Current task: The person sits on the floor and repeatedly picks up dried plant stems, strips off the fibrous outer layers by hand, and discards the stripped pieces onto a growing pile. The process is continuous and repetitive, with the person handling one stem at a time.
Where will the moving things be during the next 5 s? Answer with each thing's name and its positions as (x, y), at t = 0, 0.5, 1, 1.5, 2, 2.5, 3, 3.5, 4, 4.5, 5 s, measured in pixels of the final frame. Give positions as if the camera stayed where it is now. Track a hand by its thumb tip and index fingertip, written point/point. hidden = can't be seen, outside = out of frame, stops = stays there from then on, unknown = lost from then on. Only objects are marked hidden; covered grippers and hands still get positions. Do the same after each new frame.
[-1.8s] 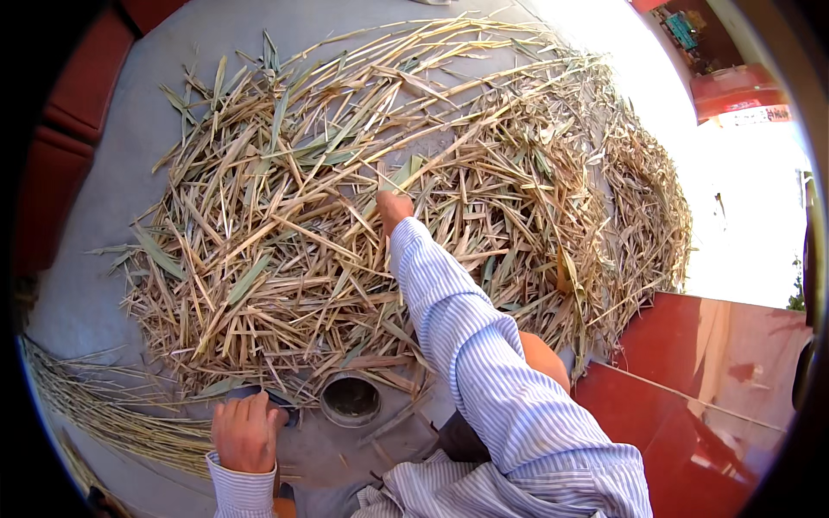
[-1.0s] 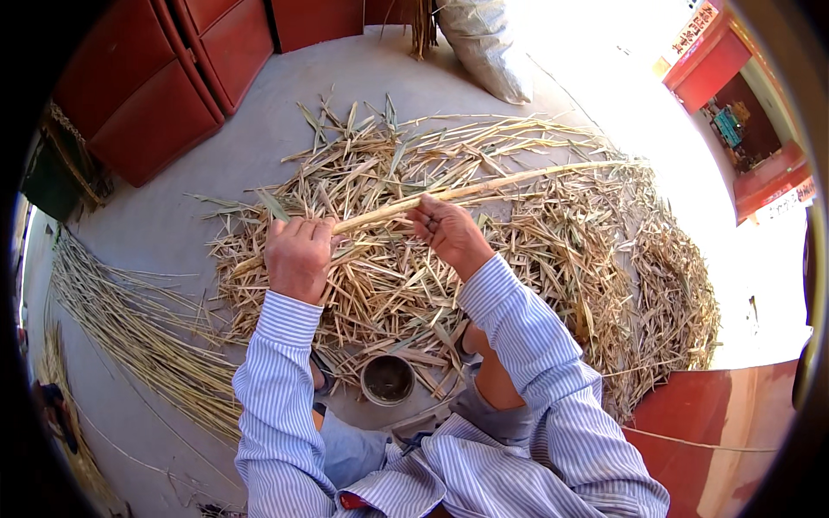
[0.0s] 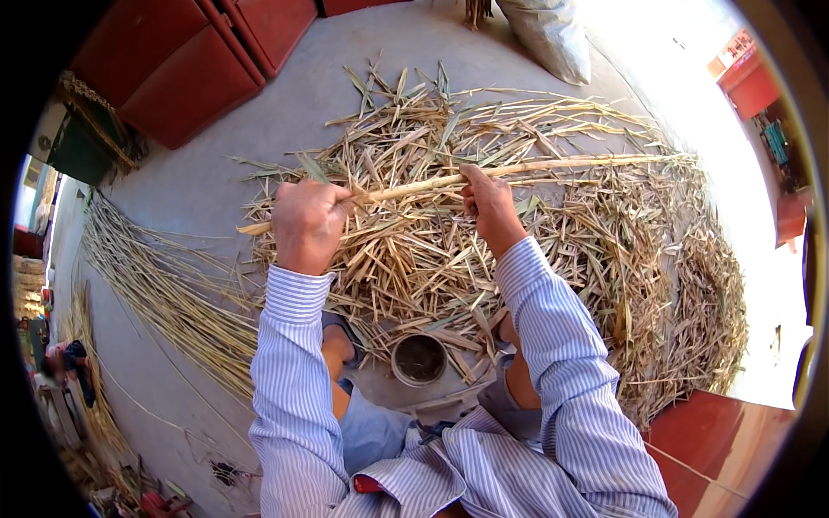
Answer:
long dried reed stem: (434, 183) (455, 194) (443, 181) (428, 191) (423, 195) (404, 192) (404, 189) (403, 183) (367, 182) (334, 184) (463, 180)
left hand: (353, 205)/(342, 192) (384, 197)/(374, 172) (352, 214)/(342, 188) (382, 217)/(373, 203) (307, 171)/(300, 178) (339, 200)/(320, 200) (348, 206)/(331, 198) (260, 174)/(254, 184) (356, 199)/(337, 192) (312, 157)/(299, 169) (360, 198)/(347, 199)
right hand: (463, 166)/(467, 180) (438, 190)/(432, 202) (481, 161)/(475, 168) (480, 166)/(473, 175) (482, 170)/(472, 175) (487, 163)/(474, 164) (498, 163)/(488, 168) (502, 159)/(495, 151) (539, 144)/(530, 140) (546, 152)/(537, 151) (545, 158)/(534, 159)

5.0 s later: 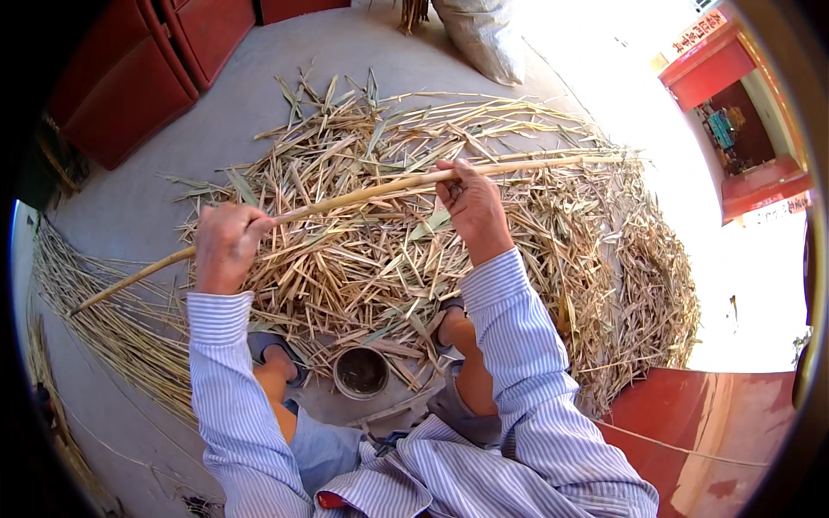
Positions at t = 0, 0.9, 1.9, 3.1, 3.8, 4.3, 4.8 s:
long dried reed stem: (376, 192) (362, 202) (364, 197) (390, 201) (380, 218) (375, 209) (270, 249)
left hand: (271, 220)/(260, 222) (332, 219)/(326, 202) (325, 221)/(316, 200) (341, 225)/(326, 217) (294, 192)/(286, 196) (312, 248)/(292, 245) (355, 217)/(330, 217)
right hand: (462, 161)/(451, 163) (412, 179)/(403, 185) (462, 162)/(456, 181) (463, 164)/(455, 183) (481, 168)/(474, 189) (522, 151)/(510, 165) (410, 192)/(398, 198)

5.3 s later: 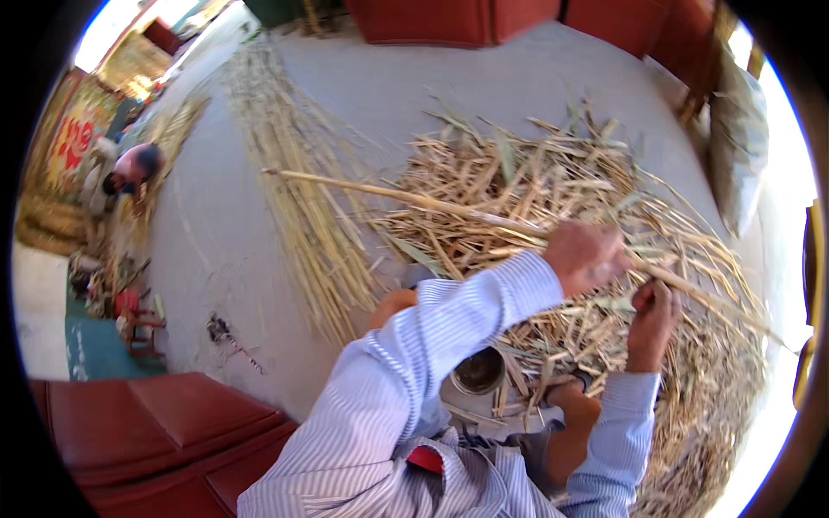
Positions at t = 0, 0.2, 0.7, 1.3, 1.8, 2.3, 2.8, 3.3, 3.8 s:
long dried reed stem: (551, 234) (616, 257) (646, 277) (654, 269) (627, 255) (631, 256) (643, 262) (643, 265) (556, 241)
left hand: (630, 266)/(606, 252) (619, 261)/(597, 252) (607, 255)/(580, 263) (607, 254)/(583, 252) (602, 256)/(595, 230) (602, 250)/(601, 227) (613, 255)/(604, 235) (612, 264)/(610, 243) (617, 278)/(608, 259)
right hand: (659, 280)/(653, 266) (651, 275)/(642, 271) (648, 286)/(643, 268) (670, 274)/(666, 263) (711, 292)/(705, 287) (705, 288)/(696, 285) (683, 273)/(670, 271) (660, 274)/(649, 264) (665, 275)/(649, 271)

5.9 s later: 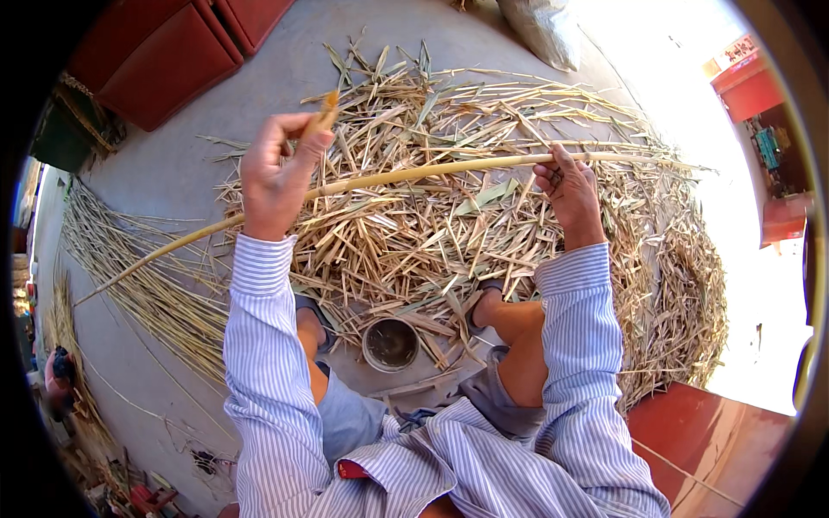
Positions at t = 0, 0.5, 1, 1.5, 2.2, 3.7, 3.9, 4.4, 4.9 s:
long dried reed stem: (402, 175) (437, 172) (430, 174) (358, 208) (414, 197) (431, 190) (428, 189) (425, 193) (414, 177)
left hand: (320, 130)/(308, 124) (344, 203)/(331, 197) (363, 212)/(350, 202) (399, 204)/(386, 195) (388, 182)/(370, 169) (383, 221)/(373, 212) (354, 199)/(349, 201) (355, 208)/(338, 194) (334, 219)/(310, 216)
right hand: (559, 147)/(547, 153) (564, 141)/(550, 148) (466, 152)/(458, 161) (443, 169)/(435, 167) (485, 154)/(470, 152) (527, 138)/(514, 148) (524, 136)/(511, 144) (535, 141)/(523, 151) (534, 135)/(520, 143)

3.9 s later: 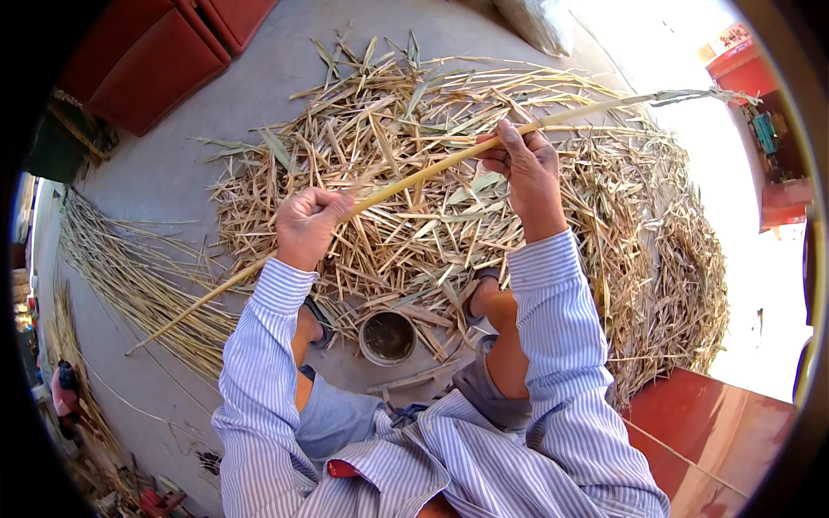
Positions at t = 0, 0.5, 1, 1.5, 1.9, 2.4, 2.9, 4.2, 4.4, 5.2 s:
long dried reed stem: (414, 179) (412, 183) (399, 167) (412, 157) (397, 174) (409, 173) (414, 186) (418, 173) (419, 174) (400, 173)
left hand: (340, 193)/(335, 195) (341, 202)/(324, 188) (321, 214)/(298, 213) (313, 209)/(303, 206) (385, 191)/(371, 180) (401, 185)/(386, 174) (341, 161)/(325, 150) (356, 205)/(351, 206) (322, 180)/(320, 183) (334, 212)/(320, 204)
right hand: (511, 120)/(499, 129) (524, 125)/(512, 135) (522, 119)/(508, 128) (517, 119)/(511, 118) (437, 154)/(427, 149) (467, 148)/(455, 149) (503, 144)/(495, 157) (544, 125)/(533, 124) (546, 123)/(535, 120) (574, 122)/(567, 121)

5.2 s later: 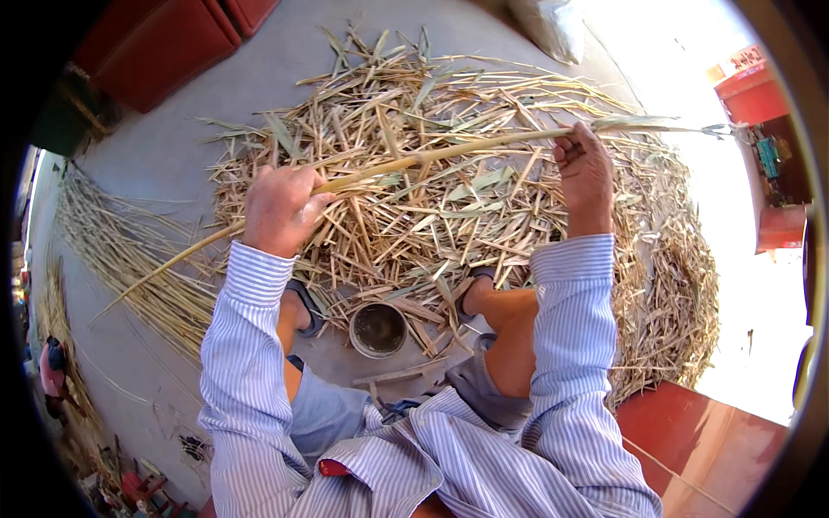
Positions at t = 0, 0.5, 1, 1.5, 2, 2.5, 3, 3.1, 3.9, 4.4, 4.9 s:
long dried reed stem: (408, 162) (296, 191) (373, 166) (377, 203) (416, 168) (451, 178) (417, 185) (412, 185) (418, 169) (413, 168) (419, 156)
left hand: (337, 195)/(324, 186) (288, 204)/(273, 192) (378, 324)/(375, 312) (388, 339)/(390, 335) (408, 204)/(386, 190) (401, 164)/(390, 161) (343, 128)/(328, 123) (358, 138)/(343, 126) (325, 146)/(321, 146) (356, 187)/(341, 174) (368, 188)/(355, 170)
right hand: (584, 128)/(577, 127) (566, 135)/(554, 125) (523, 135)/(505, 134) (505, 164)/(491, 162) (475, 155)/(471, 141) (487, 165)/(482, 155) (526, 158)/(524, 149) (525, 156)/(522, 147) (531, 138)/(525, 138) (542, 132)/(534, 134) (514, 132)/(501, 132)

